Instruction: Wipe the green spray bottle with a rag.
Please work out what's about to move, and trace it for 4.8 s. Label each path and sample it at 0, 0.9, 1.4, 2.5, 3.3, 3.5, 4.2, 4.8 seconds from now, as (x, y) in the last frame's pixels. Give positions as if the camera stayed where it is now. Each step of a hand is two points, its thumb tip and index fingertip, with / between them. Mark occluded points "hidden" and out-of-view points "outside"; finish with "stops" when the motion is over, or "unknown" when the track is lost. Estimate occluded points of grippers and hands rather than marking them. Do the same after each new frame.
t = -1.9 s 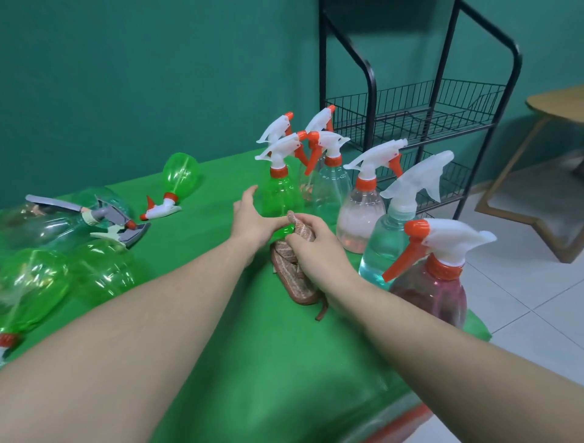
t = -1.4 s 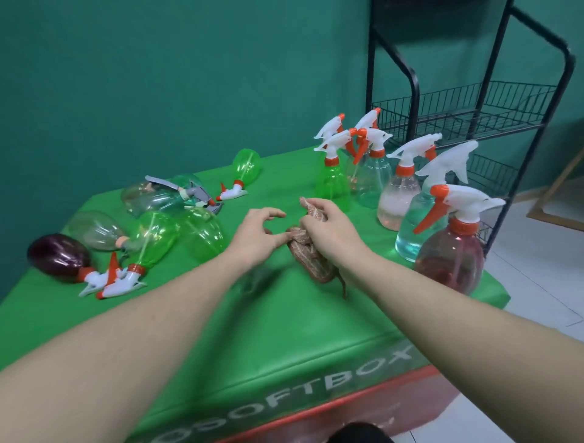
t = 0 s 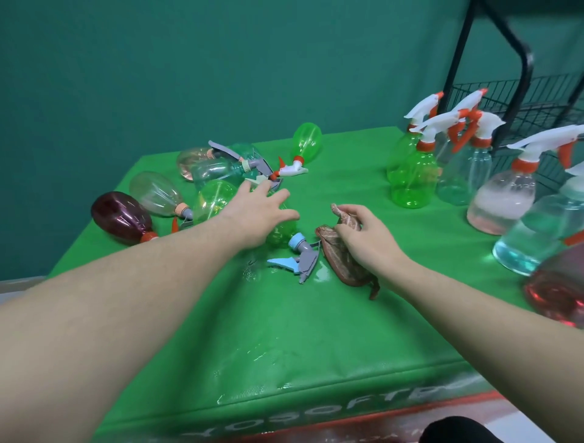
brown patterned rag: (343, 251) (343, 320) (314, 293) (282, 325) (275, 323) (278, 321) (274, 284) (259, 277)
green spray bottle with grey and blue trigger: (281, 236) (239, 317) (228, 320) (224, 316) (227, 312) (228, 313) (223, 310) (223, 311)
left hand: (259, 223)/(300, 208) (240, 364)/(238, 284) (233, 371)/(225, 286) (236, 357)/(223, 278) (240, 353)/(227, 278) (240, 353)/(229, 278) (239, 344)/(219, 275) (241, 344)/(221, 275)
right hand: (340, 223)/(337, 205) (337, 283)/(334, 245) (312, 253)/(302, 243) (288, 354)/(271, 307) (290, 346)/(271, 297) (281, 370)/(265, 317) (269, 315)/(259, 277) (266, 282)/(262, 259)

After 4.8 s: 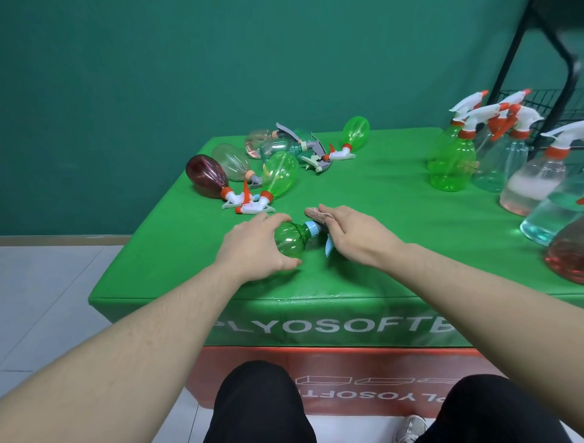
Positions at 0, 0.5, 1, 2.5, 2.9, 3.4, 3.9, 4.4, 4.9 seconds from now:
brown patterned rag: (319, 216) (351, 227) (352, 225) (284, 179) (270, 186) (275, 177) (275, 184) (294, 191) (311, 209)
green spray bottle with grey and blue trigger: (289, 238) (274, 226) (300, 239) (293, 250) (288, 253) (295, 253) (294, 246) (293, 237) (292, 236)
left hand: (303, 259)/(291, 211) (299, 239)/(270, 202) (310, 220)/(296, 201) (291, 218)/(289, 211) (284, 215)/(289, 217) (288, 219)/(292, 221) (289, 216)/(287, 213) (292, 215)/(290, 214) (288, 227)/(286, 224)
right hand: (327, 217)/(321, 206) (362, 222)/(355, 204) (361, 199)/(351, 212) (276, 193)/(272, 170) (265, 211)/(252, 190) (265, 200)/(252, 197) (278, 202)/(261, 204) (302, 206)/(281, 196) (318, 196)/(303, 208)

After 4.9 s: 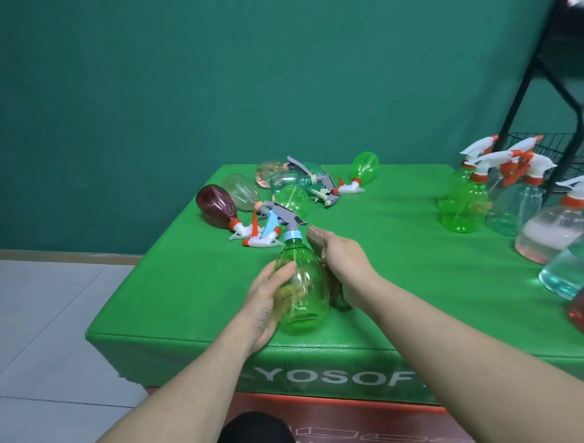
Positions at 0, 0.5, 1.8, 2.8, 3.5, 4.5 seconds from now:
brown patterned rag: (321, 248) (312, 233) (274, 228) (287, 222) (283, 239) (296, 238)
green spray bottle with grey and blue trigger: (300, 277) (303, 275) (282, 272) (292, 268) stops
left hand: (298, 269)/(295, 262) (306, 269)/(302, 262) (279, 251)/(295, 247) (289, 258)/(295, 251) (281, 250)/(299, 256) (274, 247)/(298, 252)
right hand: (328, 236)/(313, 248) (312, 232)/(301, 238) (276, 232)/(262, 217) (282, 227)/(282, 224) (288, 248)/(277, 232) (285, 255)/(273, 246)

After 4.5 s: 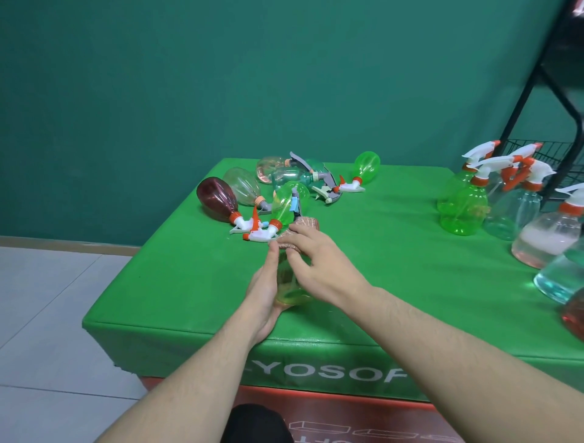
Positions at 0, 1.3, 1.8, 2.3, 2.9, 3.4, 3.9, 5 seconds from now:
brown patterned rag: (299, 233) (288, 246) (287, 267) (289, 273) (292, 241) (292, 270) (289, 272) (287, 263)
left hand: (277, 241)/(299, 247) (281, 250)/(304, 253) (279, 245)/(302, 245) (282, 245)/(305, 249) (280, 247)/(301, 250) (275, 247)/(289, 248) (283, 245)/(296, 250) (276, 248)/(287, 240)
right hand: (288, 249)/(275, 240) (284, 238)/(291, 213) (285, 270)/(284, 242) (284, 285)/(282, 253) (287, 237)/(291, 216) (290, 278)/(286, 247) (286, 279)/(281, 254) (289, 262)/(282, 239)

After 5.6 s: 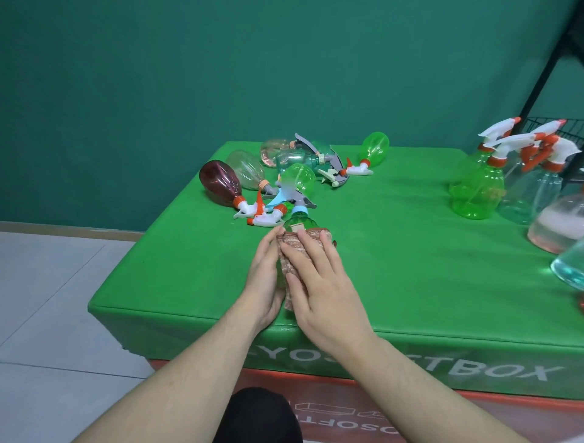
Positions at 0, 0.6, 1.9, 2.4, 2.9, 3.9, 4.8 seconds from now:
brown patterned rag: (297, 258) (291, 227) (287, 245) (289, 219) (288, 254) (284, 232) (293, 262)
left hand: (287, 235)/(291, 230) (284, 233)/(291, 221) (285, 236)/(292, 226) (288, 239)/(287, 226) (283, 231)/(285, 227) (284, 236)/(285, 218) (283, 234)/(279, 221)
right hand: (292, 270)/(285, 241) (292, 216)/(291, 199) (287, 242)/(286, 215) (290, 212)/(288, 200) (288, 251)/(282, 226) (285, 220)/(284, 201) (289, 270)/(283, 236)

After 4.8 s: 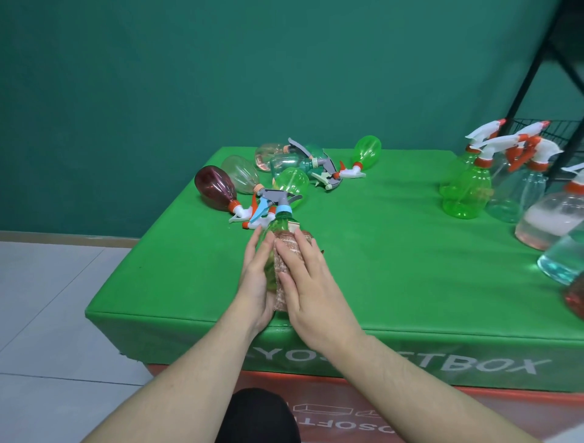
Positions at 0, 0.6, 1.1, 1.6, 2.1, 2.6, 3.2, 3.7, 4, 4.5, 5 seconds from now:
brown patterned rag: (287, 263) (281, 246) (291, 232) (293, 257) (288, 263) (282, 236) (288, 247) (295, 269) (291, 265) (290, 233) (288, 251)
left hand: (277, 237)/(273, 224) (276, 230)/(281, 229) (294, 248)/(288, 236) (290, 243)/(284, 226) (278, 235)/(281, 231) (279, 240)/(285, 228) (281, 243)/(285, 232) (286, 240)/(278, 224) (281, 238)/(278, 227) (290, 245)/(286, 228) (286, 243)/(283, 228)
right hand: (283, 272)/(277, 238) (283, 244)/(274, 220) (295, 223)/(285, 208) (294, 258)/(285, 230) (287, 271)/(274, 246) (288, 222)/(279, 208) (296, 237)/(290, 217) (295, 278)/(288, 243) (291, 269)/(287, 236) (293, 221)/(289, 204) (294, 243)/(291, 219)

